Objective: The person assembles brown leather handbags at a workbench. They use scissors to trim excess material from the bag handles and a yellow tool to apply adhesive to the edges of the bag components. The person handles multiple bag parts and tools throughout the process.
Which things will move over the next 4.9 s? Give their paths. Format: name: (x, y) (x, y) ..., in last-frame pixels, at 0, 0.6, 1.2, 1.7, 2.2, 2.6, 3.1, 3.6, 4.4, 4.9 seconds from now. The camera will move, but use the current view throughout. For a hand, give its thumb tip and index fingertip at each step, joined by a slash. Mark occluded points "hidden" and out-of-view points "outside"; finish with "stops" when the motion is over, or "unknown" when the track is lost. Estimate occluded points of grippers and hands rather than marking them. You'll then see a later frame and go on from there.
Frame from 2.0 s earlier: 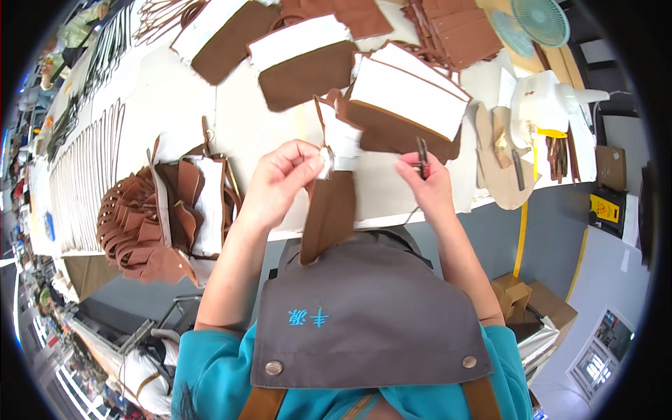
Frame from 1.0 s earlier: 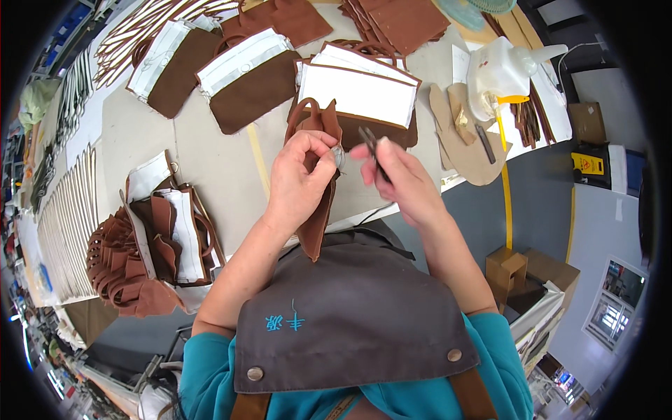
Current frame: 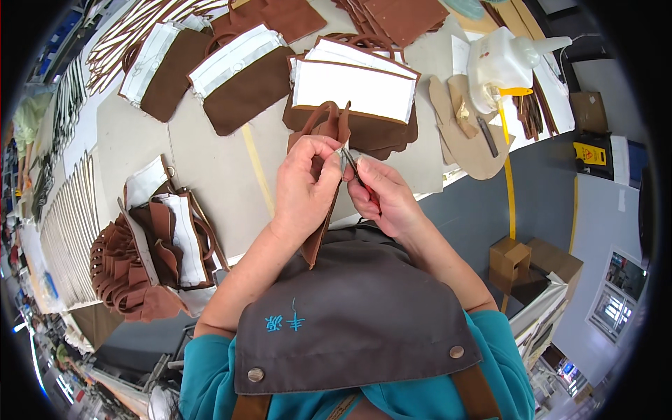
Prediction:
brown leather bag panel with handle and white lining: (326, 194) (328, 194) (332, 191) (332, 192) (330, 188) (329, 187) (326, 181) stops
red-handled thread snips: (357, 172) (351, 168) (350, 167) (350, 166) (361, 133) (348, 137) (361, 164) (358, 161) stops
left hand: (335, 157)/(332, 161) (332, 152)/(331, 156) (331, 149)/(329, 155) (329, 152)/(330, 157) (331, 151)/(328, 156) (328, 149)/(324, 153) (323, 143)/(321, 148) (329, 147)/(328, 150) (323, 142)/(322, 148) (325, 142)/(324, 149)
right hand: (365, 158)/(347, 180) (361, 158)/(347, 179) (359, 157)/(348, 179) (360, 154)/(347, 176) (341, 144)/(351, 139) (341, 142)/(348, 137) (367, 138)/(346, 166) (361, 138)/(347, 171) stops

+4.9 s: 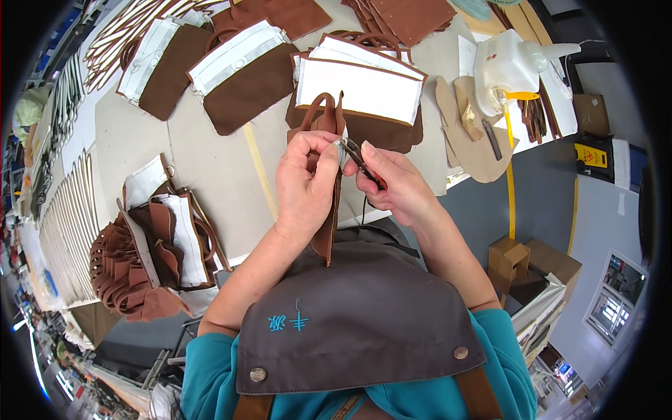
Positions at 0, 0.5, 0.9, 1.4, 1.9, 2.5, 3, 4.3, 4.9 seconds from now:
brown leather bag panel with handle and white lining: (336, 184) (337, 184) (338, 185) (341, 186) (341, 186) (340, 189) (338, 185) (340, 184) (368, 187)
red-handled thread snips: (362, 165) (353, 159) (347, 159) (347, 160) (348, 158) (348, 157) (370, 136) (374, 134) (400, 132)
left hand: (331, 147)/(330, 154) (331, 146)/(327, 152) (333, 150)/(327, 155) (334, 153)/(327, 158) (334, 155)/(327, 157) (334, 159)/(326, 158) (338, 167)/(331, 167) (345, 154)/(341, 153) (372, 152)/(367, 151)
right hand: (368, 142)/(350, 174) (361, 150)/(346, 172) (354, 152)/(345, 172) (355, 150)/(348, 173) (355, 149)/(355, 176) (356, 149)/(353, 175) (380, 132)/(374, 159) (360, 155)/(367, 138) (386, 151)/(388, 136)

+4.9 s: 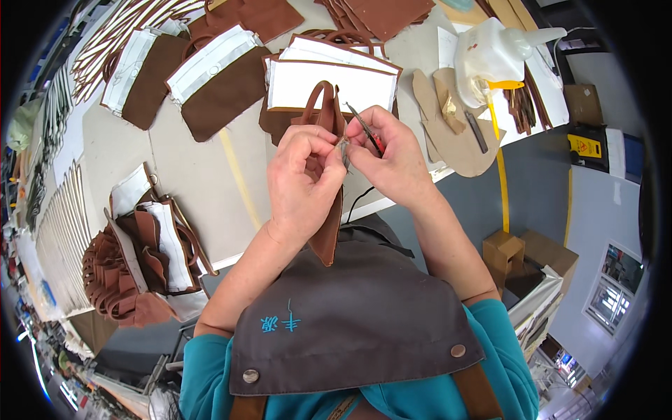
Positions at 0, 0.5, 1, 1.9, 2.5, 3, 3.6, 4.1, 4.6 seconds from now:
brown leather bag panel with handle and white lining: (333, 189) (366, 175) (346, 183) (341, 184) (335, 164) (310, 191) (292, 193) (297, 183) (297, 181)
red-handled thread snips: (365, 130) (385, 118) (374, 131) (354, 128) (385, 120) (374, 136) (323, 137) (331, 126) (326, 127)
left hand: (336, 153)/(330, 152) (355, 140)/(354, 139) (336, 150)/(334, 152) (340, 153)/(331, 152) (331, 148)/(314, 133) (311, 153)/(308, 146) (299, 163)/(295, 147) (298, 142)/(297, 132) (303, 135)/(302, 131)
right hand: (352, 150)/(353, 135) (366, 138)/(368, 122) (354, 143)/(352, 132) (348, 143)/(353, 131) (361, 134)/(366, 126) (345, 147)/(348, 144) (311, 152)/(319, 151) (323, 140)/(329, 139) (321, 132)/(328, 129)

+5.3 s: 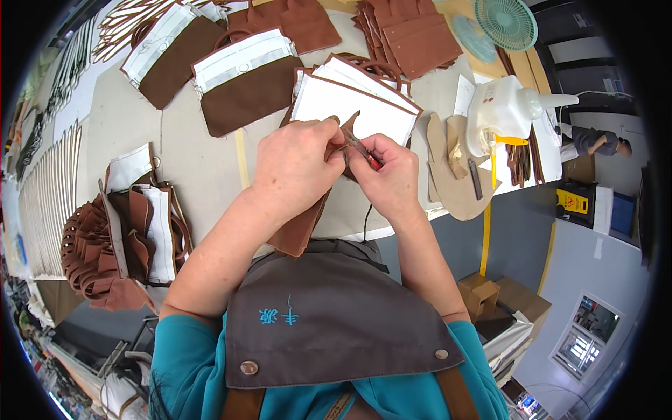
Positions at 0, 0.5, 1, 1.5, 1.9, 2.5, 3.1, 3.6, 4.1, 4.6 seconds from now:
brown leather bag panel with handle and white lining: (315, 196) (312, 192) (304, 195) (308, 187) (297, 184) (294, 178) (298, 183) (317, 197) (327, 204) (335, 209)
red-handled thread snips: (363, 151) (359, 150) (353, 144) (356, 207) (356, 199) stops
yellow glue brush: (494, 165) (494, 165) (494, 165) (494, 165) (494, 165) (499, 171) (510, 174) (451, 160) (431, 157) (445, 160)
left hand: (334, 154)/(332, 147) (321, 149)/(320, 143) (316, 154)/(314, 150) (316, 151)/(310, 146) (290, 155)/(287, 153) (284, 159)/(282, 156) (296, 159)/(292, 156) (326, 162)/(319, 160) (342, 169)/(335, 164) (349, 174)/(343, 168)
right hand: (352, 155)/(356, 153) (344, 150)/(349, 148) (337, 156)/(347, 147) (356, 214)/(357, 202) (472, 177)/(465, 177) (507, 175)/(501, 171) (510, 174)/(514, 173) (465, 158)/(465, 149) (407, 154)/(412, 149) (412, 158)/(417, 155)

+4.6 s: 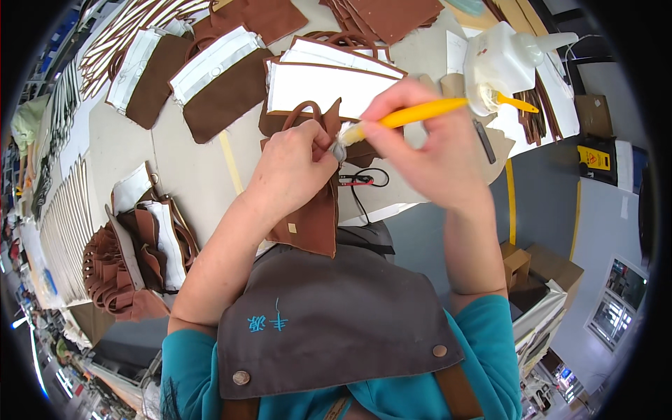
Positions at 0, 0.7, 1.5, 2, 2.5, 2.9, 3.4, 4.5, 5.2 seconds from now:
brown leather bag panel with handle and white lining: (318, 194) (307, 186) (298, 178) (293, 176) (293, 179) (295, 181) (295, 179) (308, 180) (320, 164)
yellow glue brush: (404, 117) (366, 126) (355, 107) (349, 100) (410, 114) (393, 107) (363, 100) (376, 111) (468, 117)
left hand: (326, 155)/(320, 149) (307, 159)/(300, 150) (296, 147)/(296, 140) (291, 143)/(290, 138) (301, 140)/(298, 138) (304, 141)/(302, 135) (303, 144)/(302, 140) (326, 140)/(327, 135) (328, 137)/(329, 124)
right hand: (378, 124)/(383, 119) (326, 153)/(340, 117) (315, 141)/(330, 102) (315, 132)/(329, 94) (392, 87)/(379, 114) (352, 91)/(355, 122) (306, 111)/(331, 129) (330, 131)/(344, 135) (449, 110)/(437, 106)

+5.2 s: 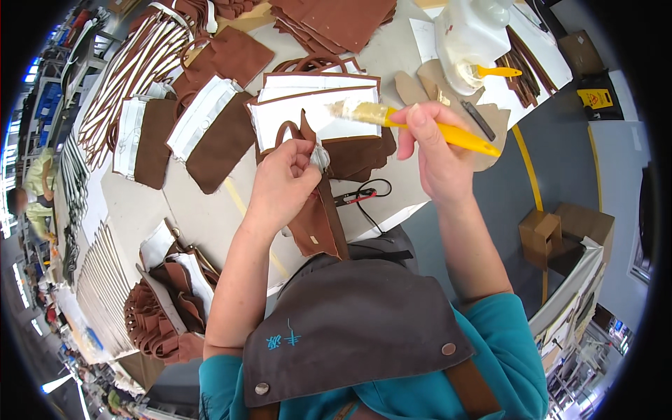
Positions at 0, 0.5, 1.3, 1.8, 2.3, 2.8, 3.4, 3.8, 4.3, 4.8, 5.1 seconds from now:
brown leather bag panel with handle and white lining: (315, 194) (324, 194) (316, 176) (333, 176) (261, 218) (294, 213) (290, 217) (290, 213) (301, 202) stops
yellow glue brush: (415, 125) (409, 141) (425, 108) (341, 187) (306, 166) (325, 154) (323, 151) (308, 136) (319, 121) (328, 119) (325, 115)
left hand: (315, 168)/(314, 154) (321, 170)/(320, 153) (366, 168)/(355, 147) (297, 209)/(299, 213) (278, 187)/(277, 205) (301, 200)/(300, 193) (273, 182)/(274, 175) (287, 196)/(278, 186) (298, 182)/(293, 183) (307, 175)/(303, 177) (302, 169)/(297, 170)
right hand: (407, 116)/(397, 115) (392, 136)/(385, 139) (404, 119)/(414, 96) (333, 210)/(328, 190) (289, 267)/(289, 164) (307, 185)/(312, 146) (306, 184)/(307, 143) (300, 179)/(289, 134) (315, 163)/(301, 119) (328, 155)/(311, 116) (324, 150)/(310, 117)

